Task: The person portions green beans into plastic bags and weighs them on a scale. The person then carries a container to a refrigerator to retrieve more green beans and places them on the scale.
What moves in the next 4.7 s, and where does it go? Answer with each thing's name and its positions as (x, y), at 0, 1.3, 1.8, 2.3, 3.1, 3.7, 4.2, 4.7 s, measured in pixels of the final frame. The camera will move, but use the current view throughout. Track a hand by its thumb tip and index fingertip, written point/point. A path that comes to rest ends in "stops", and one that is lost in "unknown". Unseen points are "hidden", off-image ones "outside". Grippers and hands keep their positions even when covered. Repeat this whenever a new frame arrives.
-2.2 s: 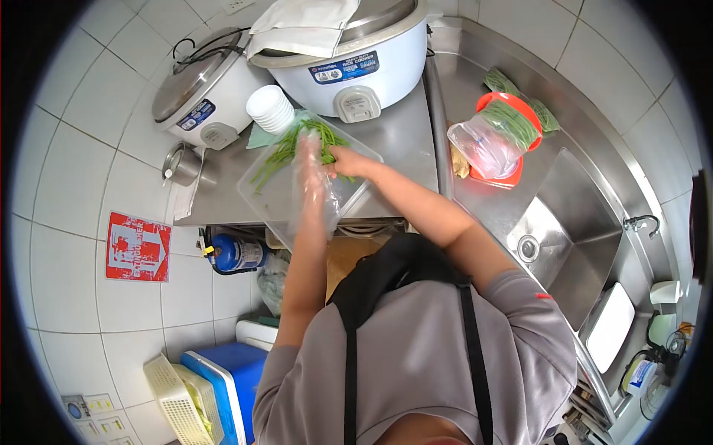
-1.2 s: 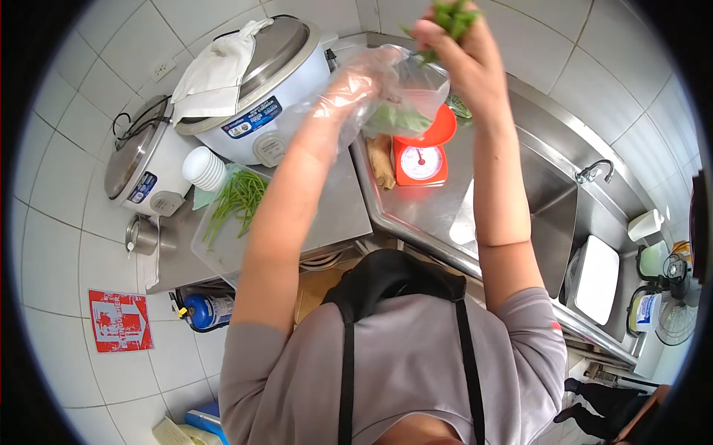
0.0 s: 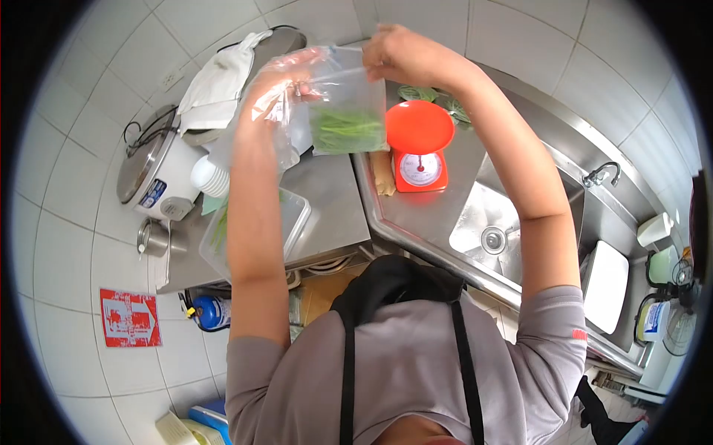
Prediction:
clear plastic bag of green beans: (346, 111) (412, 127) (405, 161) (407, 142) stops
left hand: (308, 74)/(319, 51) (393, 138)/(397, 108) (359, 179)/(365, 166) (246, 268)/(248, 261) (217, 279)/(219, 273) (227, 237)/(219, 229) (246, 258)/(243, 257) (193, 269)/(199, 266)
right hand: (375, 77)/(377, 72) (438, 127)/(433, 127) (364, 144)/(361, 131) (262, 209)/(262, 206) (242, 208)/(241, 210) (217, 225)/(219, 224) (247, 247)/(248, 245) (260, 223)/(255, 217)

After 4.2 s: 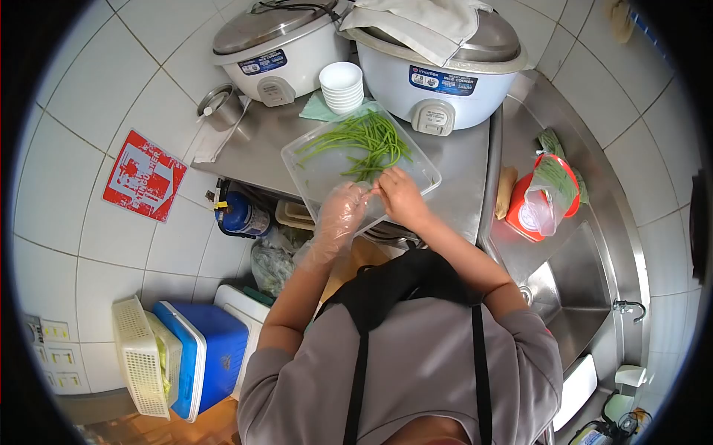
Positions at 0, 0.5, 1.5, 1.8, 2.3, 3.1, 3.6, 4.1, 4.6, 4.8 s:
clear plastic bag of green beans: (548, 194) (548, 194) (548, 194) (548, 194) (548, 194) (559, 179) (550, 175) (570, 172) (584, 170) (571, 180)
handful of green beans: hidden (373, 159) (371, 144) (375, 140) (531, 142) (602, 151) hidden hidden hidden hidden
left hand: (368, 199)/(364, 195) (292, 173)/(298, 173) (341, 144)/(344, 143) (349, 147)/(365, 138) (463, 160)/(468, 153) (598, 157)/(602, 153) (596, 167)/(599, 161) (601, 141)/(605, 138) (595, 147)/(607, 138) (579, 160)/(594, 156)
right hand: (377, 189)/(382, 188) (383, 168)/(380, 159) (362, 147)/(354, 145) (367, 141)/(368, 126) (526, 134)/(524, 126) (597, 157)/(597, 143) (569, 173)/(559, 160) (614, 173)/(612, 166) (615, 181)/(610, 173) (602, 201)/(596, 193)

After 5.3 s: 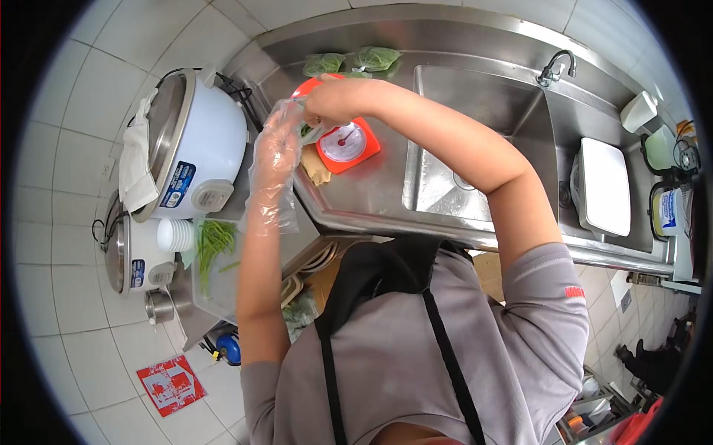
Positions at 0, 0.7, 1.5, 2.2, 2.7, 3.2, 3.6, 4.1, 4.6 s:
clear plastic bag of green beans: (311, 122) (298, 119) (166, 355) (181, 366) (180, 325) (185, 275) (252, 244) (370, 225) (369, 206)
small bunch of green beans: hidden hidden (215, 239) (213, 244) (214, 242) (140, 222) (220, 233) hidden hidden
left hand: (291, 134)/(300, 112) (273, 124)/(279, 111) (150, 375)/(136, 362) (169, 386)/(159, 376) (159, 342)/(151, 328) (162, 299)/(154, 274) (204, 263)/(203, 211) (315, 267)/(340, 219) (341, 248)/(370, 205)
right hand: (330, 125)/(321, 126) (263, 155)/(265, 148) (219, 232)/(220, 233) (212, 245)/(214, 232) (213, 244)/(217, 237) (146, 224)/(144, 223) (242, 233)/(245, 224) (374, 208)/(366, 194) (371, 191)/(374, 183)

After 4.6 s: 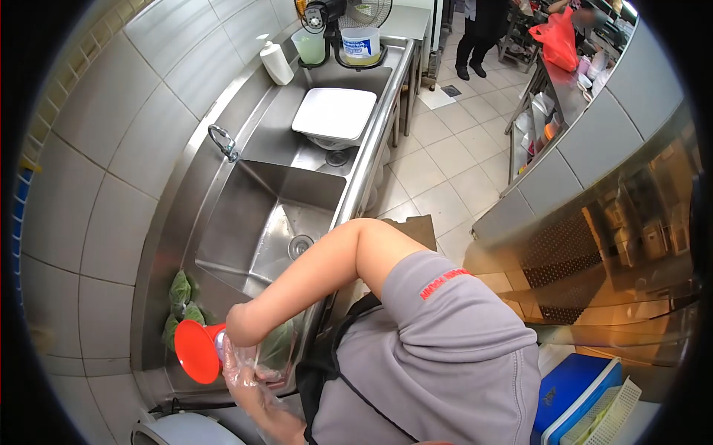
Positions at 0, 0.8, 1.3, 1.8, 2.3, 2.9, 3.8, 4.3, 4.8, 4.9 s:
clear plastic bag of green beans: (274, 345) (164, 373) (187, 369) (198, 365) (185, 354) (248, 429) outside outside (276, 430) outside
left hand: (275, 375)/(254, 344) (138, 393)/(119, 370) (182, 386)/(166, 369) (193, 379)/(186, 371) (202, 382)/(195, 374) outside/(220, 444) outside outside outside outside
right hand: (258, 340)/(254, 335) (132, 348)/(129, 346) (187, 352)/(188, 355) (199, 364)/(199, 364) (210, 376)/(206, 375) (197, 407)/(199, 410) outside outside (250, 443)/(247, 437) outside/(233, 444)

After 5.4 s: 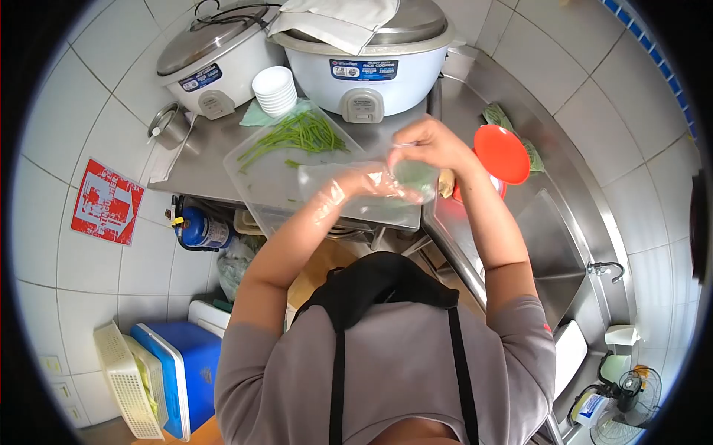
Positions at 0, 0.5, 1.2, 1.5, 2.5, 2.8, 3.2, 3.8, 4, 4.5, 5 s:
clear plastic bag of green beans: (412, 181) (407, 197) (399, 208) (432, 225) (429, 139) (418, 218) (443, 251) (447, 240) (455, 234) (480, 270) (527, 290)
left hand: (413, 205)/(415, 179) (440, 181)/(437, 162) (433, 182)/(432, 173) (472, 188)/(471, 179) (451, 141)/(447, 140) (479, 200)/(472, 182) (477, 250)/(479, 231) (446, 207)/(457, 197) (449, 200)/(456, 197) (526, 234)/(519, 230) (562, 261)/(565, 256)
right hand: (390, 158)/(395, 158) (413, 151)/(421, 161) (444, 194)/(442, 190) (486, 172)/(477, 173) (450, 150)/(448, 154) (481, 192)/(476, 205) (494, 263)/(500, 237) (445, 227)/(471, 215) (453, 223)/(470, 214) (519, 224)/(528, 227) (572, 245)/(574, 253)

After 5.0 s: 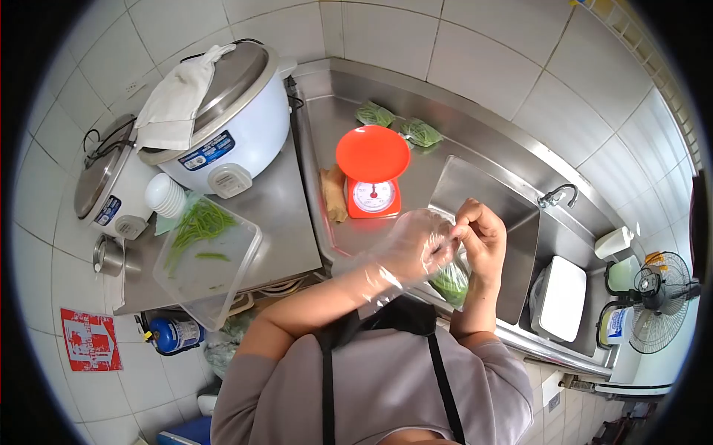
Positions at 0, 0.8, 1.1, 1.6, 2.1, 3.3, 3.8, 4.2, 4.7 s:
clear plastic bag of green beans: (450, 279) (390, 127) (368, 116) stops
left hand: (451, 246)/(454, 238) (221, 280)/(231, 268) (266, 294)/(265, 278) (161, 344)/(120, 316) (135, 360)/(128, 348) (188, 358)/(185, 354) (193, 321)/(191, 314) (185, 321)/(179, 315) (156, 250)/(165, 235)
right hand: (449, 226)/(460, 231) (401, 120)/(402, 120) (371, 119)/(372, 116) (245, 341)/(256, 337) (207, 259)/(210, 256) (164, 234)/(164, 227) (194, 237)/(198, 216) (197, 241)/(195, 233) (187, 245)/(182, 231)

